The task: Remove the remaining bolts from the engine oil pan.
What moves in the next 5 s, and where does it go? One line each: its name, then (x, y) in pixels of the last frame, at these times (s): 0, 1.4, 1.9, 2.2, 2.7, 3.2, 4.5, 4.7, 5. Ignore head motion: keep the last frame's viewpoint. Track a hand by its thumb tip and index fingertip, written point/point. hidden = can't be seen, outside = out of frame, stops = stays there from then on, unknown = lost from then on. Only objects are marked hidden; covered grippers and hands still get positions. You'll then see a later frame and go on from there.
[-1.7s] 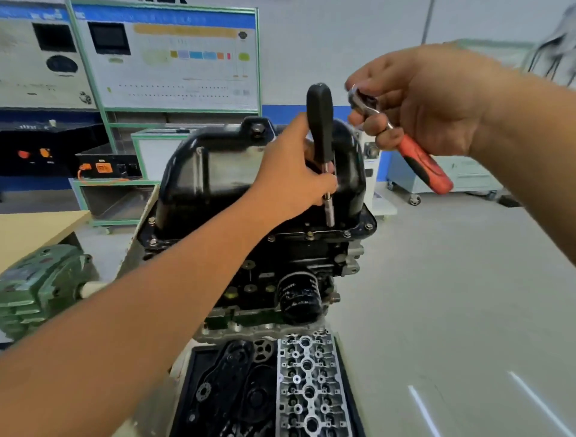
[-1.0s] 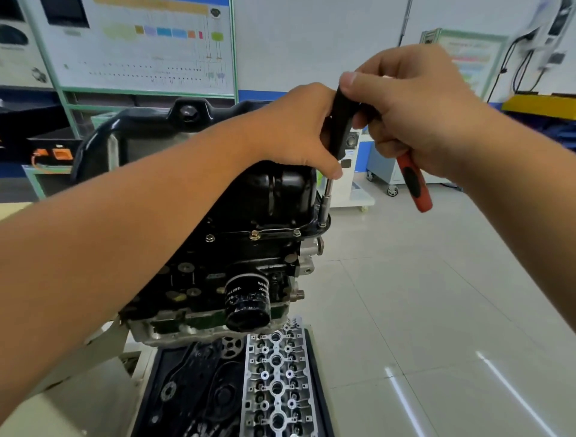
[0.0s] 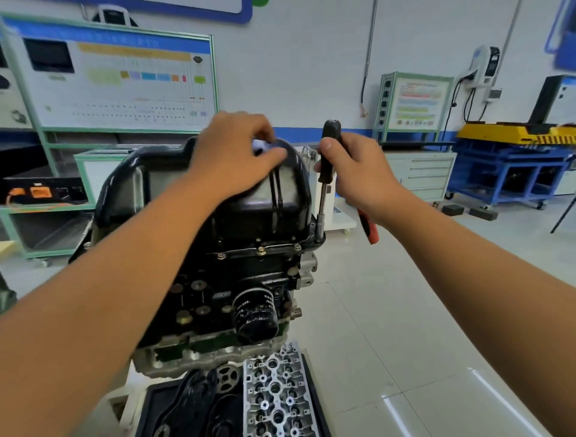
black-handled socket driver: (326, 178) (346, 183) (350, 189) (362, 191) (340, 187) (344, 187) (342, 190) stops
red-handled ratchet wrench: (359, 204) (349, 242) (358, 254) (363, 265) (361, 259) (404, 254) (431, 126) (431, 124) (419, 123)
left hand: (287, 152)/(274, 144) (61, 269)/(83, 291) unknown
right hand: (325, 138)/(324, 160) (349, 167)/(335, 200) (353, 169)/(340, 206) (363, 176)/(345, 215) (338, 167)/(326, 218) (332, 182)/(348, 213) (357, 99)/(360, 112) (351, 97)/(368, 110) (343, 99)/(363, 116)

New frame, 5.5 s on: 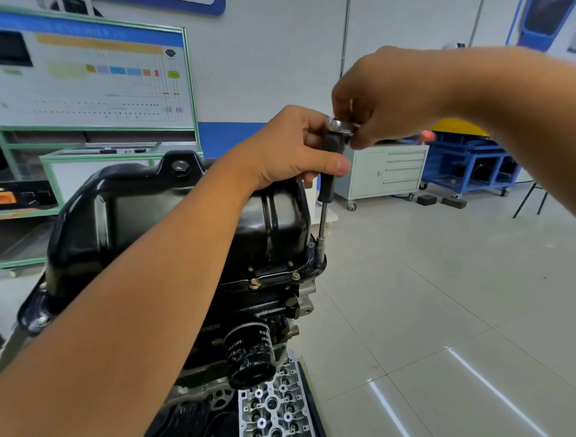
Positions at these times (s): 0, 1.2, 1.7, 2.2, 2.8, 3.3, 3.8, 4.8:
black-handled socket driver: (326, 197) (330, 203) (328, 197) (328, 196) (327, 196) (317, 190) (312, 187) (313, 181)
red-handled ratchet wrench: (383, 132) (380, 126) (389, 138) (400, 135) (404, 136) (381, 140) (365, 124) (363, 120)
left hand: (345, 169)/(345, 147) (345, 168)/(351, 156) (347, 158)/(345, 150) (345, 160)/(348, 142) (339, 160)/(343, 151) (330, 152)/(330, 149) (325, 145)/(322, 142) (323, 139)/(313, 132)
right hand: (346, 150)/(347, 128) (374, 121)/(344, 123) (386, 111)/(367, 94) (373, 117)/(346, 125) (347, 118)/(349, 120) (334, 119)/(335, 121) (324, 110)/(320, 120) (319, 98)/(311, 108)

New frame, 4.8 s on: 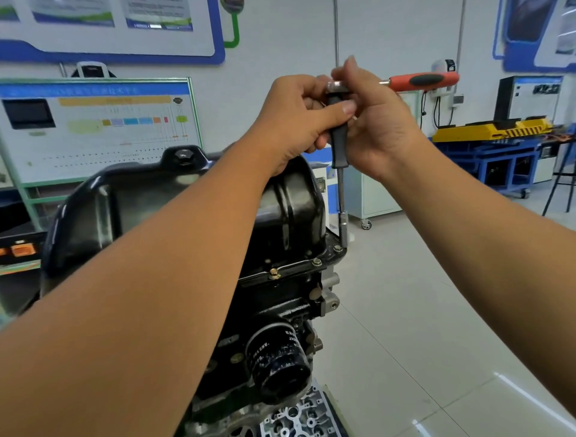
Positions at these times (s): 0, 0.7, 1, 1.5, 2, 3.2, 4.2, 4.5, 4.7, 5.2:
red-handled ratchet wrench: (392, 83) (399, 82) (398, 80) (396, 82) (397, 80) (397, 75) (396, 86) (388, 90) (382, 92) (384, 70)
left hand: (348, 113)/(335, 109) (348, 119)/(337, 115) (345, 122)/(333, 126) (341, 119)/(332, 126) (341, 117)/(337, 119) (347, 120)/(332, 125) (347, 129)/(338, 117) (352, 122)/(341, 112) (356, 122)/(338, 118) (349, 122)/(343, 121)
right hand: (339, 67)/(330, 81) (329, 89)/(331, 90) (333, 96)/(335, 92) (329, 95)/(335, 93) (326, 92)/(334, 88) (327, 88)/(336, 92) (344, 69)/(324, 88) (347, 75)/(320, 108) (372, 97)/(369, 98) (361, 65)/(335, 59)

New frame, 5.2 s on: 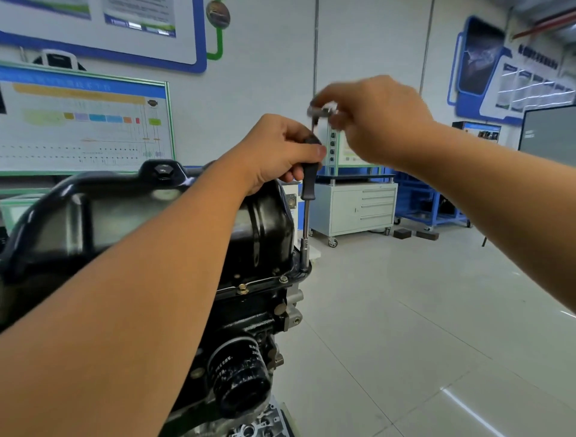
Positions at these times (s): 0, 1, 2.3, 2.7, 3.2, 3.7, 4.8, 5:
red-handled ratchet wrench: (351, 116) (326, 258) (327, 264) (324, 267) (327, 267) stops
left hand: (320, 155)/(315, 153) (314, 152)/(319, 144) (320, 133)/(319, 137) (312, 145)/(322, 140) (317, 148)/(324, 141) (316, 150)/(316, 143) (324, 150)/(314, 149) (316, 150)/(321, 143)
right hand: (333, 109)/(311, 101) (311, 231)/(296, 240) (304, 239)/(300, 254) (304, 240)/(295, 256) (307, 240)/(296, 251) (305, 242)/(298, 257) (301, 246)/(304, 259) (308, 244)/(295, 256)

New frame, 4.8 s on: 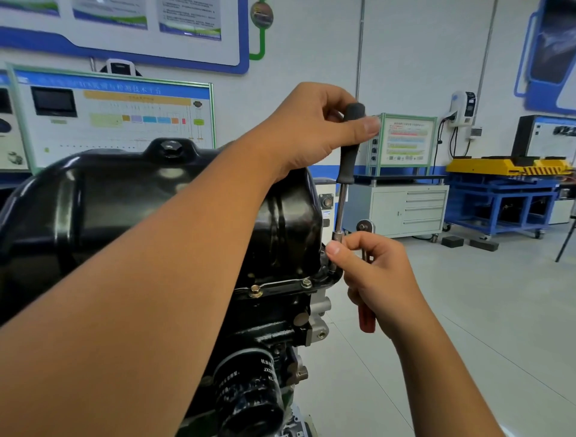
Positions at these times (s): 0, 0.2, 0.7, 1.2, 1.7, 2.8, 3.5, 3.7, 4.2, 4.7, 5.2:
black-handled socket driver: (345, 183) (349, 184) (348, 183) (346, 182) (345, 178) (326, 187) (310, 182) (308, 190) (313, 193) stops
red-handled ratchet wrench: (366, 276) (365, 278) (364, 279) (365, 281) (363, 284) (365, 287) stops
left hand: (365, 124)/(352, 125) (355, 125)/(362, 118) (363, 124)/(359, 122) (356, 130)/(359, 119) (357, 124)/(352, 123) (339, 139)/(331, 139) (324, 129)/(324, 114) (324, 140)/(330, 122) (319, 110)/(334, 110) (324, 109)/(332, 112) (328, 117)/(340, 125)
right hand: (331, 245)/(334, 261) (340, 242)/(324, 256) (341, 242)/(331, 261) (341, 241)/(331, 262) (346, 235)/(323, 253) (323, 260)/(338, 272) (325, 259)/(331, 272) (317, 259)/(338, 268) (321, 258)/(334, 269) (324, 256)/(331, 269) (322, 258)/(339, 272)

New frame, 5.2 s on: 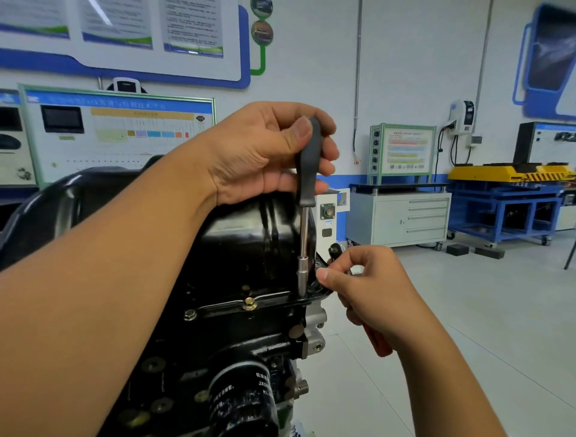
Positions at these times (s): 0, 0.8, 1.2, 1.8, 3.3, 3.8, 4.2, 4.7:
black-handled socket driver: (306, 205) (304, 204) (294, 204) (300, 205) stops
red-handled ratchet wrench: (360, 300) (359, 294) (362, 291) (368, 274) (370, 269) (375, 267) (388, 128) (370, 118)
small hex bolt: hidden hidden hidden (320, 282) (329, 275) (321, 254) hidden hidden
left hand: (316, 133)/(329, 140) (308, 124)/(326, 132) (285, 123)/(319, 134) (296, 125)/(321, 129) (299, 126)/(325, 128) (299, 127)/(323, 129) (304, 128)/(324, 131) (305, 131)/(322, 130)
right hand: (317, 268)/(334, 283) (319, 262)/(336, 281) (323, 265)/(334, 282) (312, 278)/(338, 279) (332, 270)/(330, 273) (330, 254)/(326, 258) (347, 83)/(341, 83) (325, 100)/(316, 99)

